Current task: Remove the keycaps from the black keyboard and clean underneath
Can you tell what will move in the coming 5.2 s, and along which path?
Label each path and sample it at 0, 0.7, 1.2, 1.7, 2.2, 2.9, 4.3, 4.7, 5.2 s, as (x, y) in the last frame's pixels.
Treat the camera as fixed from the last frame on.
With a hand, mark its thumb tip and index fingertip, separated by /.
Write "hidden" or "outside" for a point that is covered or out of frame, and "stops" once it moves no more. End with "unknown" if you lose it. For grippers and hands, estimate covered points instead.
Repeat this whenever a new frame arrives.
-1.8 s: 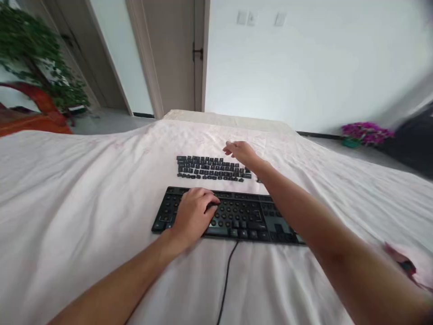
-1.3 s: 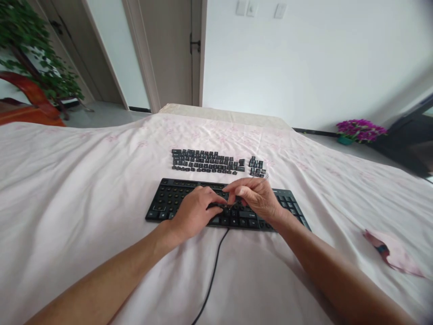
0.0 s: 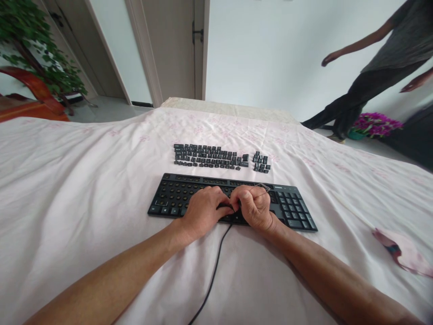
wire keycap puller: (253, 194) (242, 188) (231, 191) (257, 164) (257, 164) (256, 164) (265, 201) (270, 210) (241, 194)
small black keycap: hidden (221, 190) (222, 191) (229, 147) (224, 148) stops
left hand: (234, 210)/(228, 210) (223, 191)/(220, 189) (223, 196)/(221, 180) (218, 198)/(224, 182) (216, 193)/(221, 182) (197, 171)/(201, 168) (244, 214)/(239, 211) (244, 206)/(241, 201) (234, 200)/(229, 176)
right hand: (241, 189)/(236, 211) (245, 173)/(231, 167) (227, 191)/(228, 194) (232, 145)/(232, 146) (227, 147)/(227, 147) (250, 144)/(239, 161) (251, 196)/(246, 215) (259, 200)/(242, 207) (234, 192)/(233, 193)

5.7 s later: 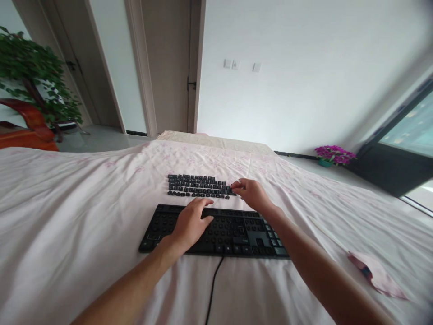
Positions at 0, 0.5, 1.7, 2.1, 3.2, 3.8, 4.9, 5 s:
wire keycap puller: (244, 185) (243, 193) (243, 197) (257, 220) (251, 231) (266, 248) (249, 190) (250, 185)
small black keycap: (231, 188) (219, 177) stops
wide black keycap: hidden hidden hidden hidden hidden hidden (230, 197) (231, 184)
left hand: (210, 217)/(215, 204) (207, 215)/(209, 209) (208, 216)/(211, 209) (223, 230)/(229, 227) (243, 247)/(241, 240) (246, 242)/(238, 242) (217, 215)/(219, 202) (207, 213)/(210, 204)
right hand: (234, 191)/(232, 190) (222, 176)/(220, 176) (236, 180)/(230, 195) (244, 216)/(245, 219) (246, 229)/(244, 229) (241, 236)/(245, 246) (238, 199)/(237, 198) (239, 185)/(238, 184)

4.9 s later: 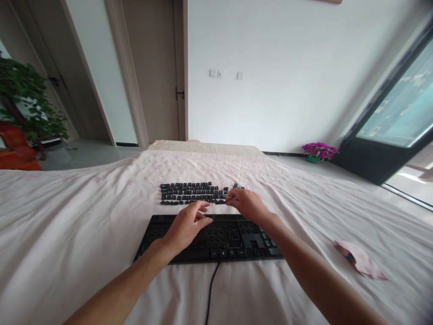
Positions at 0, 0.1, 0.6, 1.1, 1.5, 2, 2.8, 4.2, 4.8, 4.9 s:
black keyboard: (211, 237) (211, 237) (211, 237) (217, 235) (217, 238) (215, 230) (217, 229) (220, 227) stops
wire keycap puller: (238, 192) (239, 187) hidden hidden hidden hidden hidden (222, 229) (161, 230) (159, 233)
wide black keycap: (221, 201) (222, 188) (217, 183) stops
left hand: (209, 220)/(210, 207) (199, 219)/(202, 209) (187, 224)/(191, 218) (183, 216)/(187, 214) (159, 210)/(162, 201) (155, 202)/(161, 191) (140, 200)/(151, 191) (145, 239)/(154, 225) (139, 257)/(151, 237) (139, 257)/(151, 237)
right hand: (229, 202)/(228, 201) (230, 188)/(228, 188) (224, 183)/(222, 182) (226, 178)/(226, 179) (275, 205)/(279, 212) (274, 219)/(277, 230) (288, 231)/(284, 232) (210, 223)/(210, 217) (145, 241)/(149, 237) (145, 243)/(147, 241)

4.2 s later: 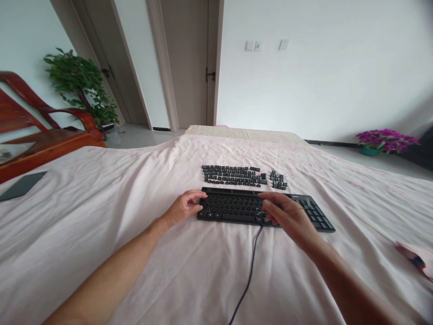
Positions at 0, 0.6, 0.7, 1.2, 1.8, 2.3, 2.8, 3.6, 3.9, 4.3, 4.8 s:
wire keycap puller: (274, 209) (219, 202) (217, 203) (200, 200) (207, 199) (219, 201) (209, 190) hidden hidden hidden (223, 197)
small black keycap: hidden hidden hidden hidden hidden hidden (200, 194) (205, 161) stops
left hand: (202, 207)/(207, 198) (199, 219)/(206, 207) (199, 219)/(206, 207) (198, 217)/(196, 209) (205, 214)/(201, 216) (205, 211)/(205, 205) (200, 201)/(196, 188) (191, 186)/(191, 181) (191, 187)/(193, 181) (191, 186)/(194, 183) (208, 209)/(210, 205)
right hand: (264, 202)/(260, 197) (207, 207)/(210, 206) (207, 210)/(208, 208) (203, 209)/(196, 209) (196, 204)/(199, 210) (208, 198)/(206, 208) (207, 189)/(206, 192) (209, 160)/(209, 160) (208, 163)/(207, 163) (209, 151)/(208, 159) (216, 188)/(219, 200)

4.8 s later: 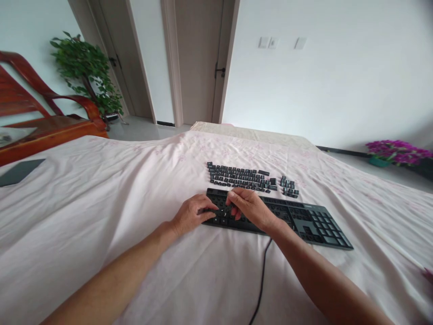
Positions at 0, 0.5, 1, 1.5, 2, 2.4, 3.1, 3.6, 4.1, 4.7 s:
wire keycap puller: (233, 204) (230, 208) (217, 210) (233, 216) (231, 224) (220, 202) hidden hidden hidden (238, 211)
small black keycap: hidden hidden hidden hidden hidden (212, 199) (220, 160) (217, 164) stops
left hand: (215, 214)/(217, 210) (216, 224)/(219, 216) (216, 221)/(212, 222) (219, 223)/(218, 223) (215, 214)/(215, 210) (215, 207)/(209, 196) (206, 195)/(206, 188) (206, 194)/(207, 189) (205, 194)/(208, 190) (220, 219)/(221, 214)
right hand: (227, 193)/(229, 206) (215, 208)/(220, 217) (203, 213)/(207, 218) (216, 211)/(221, 223) (213, 216)/(216, 222) (219, 200)/(218, 203) (223, 160)/(222, 160) (219, 162)/(217, 162) (229, 145)/(223, 158) (227, 200)/(230, 213)

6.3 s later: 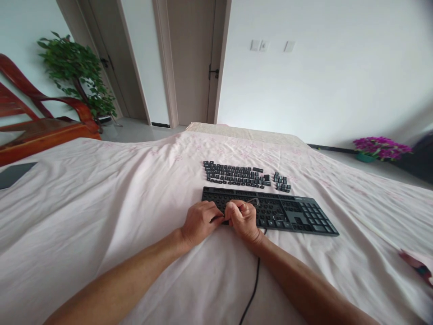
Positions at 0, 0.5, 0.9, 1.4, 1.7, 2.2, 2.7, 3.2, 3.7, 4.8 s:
wire keycap puller: (244, 208) (247, 207) (251, 205) (236, 208) (213, 214) (231, 211) (245, 216) (248, 211) (249, 209) hidden
small black keycap: hidden hidden hidden hidden hidden hidden hidden hidden (220, 218) (221, 158)
left hand: (224, 218)/(221, 222) (219, 219)/(221, 216) (219, 219)/(219, 217) (214, 222)/(220, 215) (217, 220)/(216, 212) (220, 223)/(222, 218) (227, 222)/(223, 221) (222, 226)/(225, 213) (220, 221)/(222, 220) (196, 187)/(198, 181)
right hand: (228, 203)/(229, 221) (241, 197)/(236, 216) (242, 195)/(238, 214) (220, 206)/(224, 220) (203, 213)/(209, 219) (214, 209)/(219, 222) (227, 209)/(228, 225) (234, 203)/(233, 220) (246, 198)/(240, 216) (225, 158)/(223, 158)

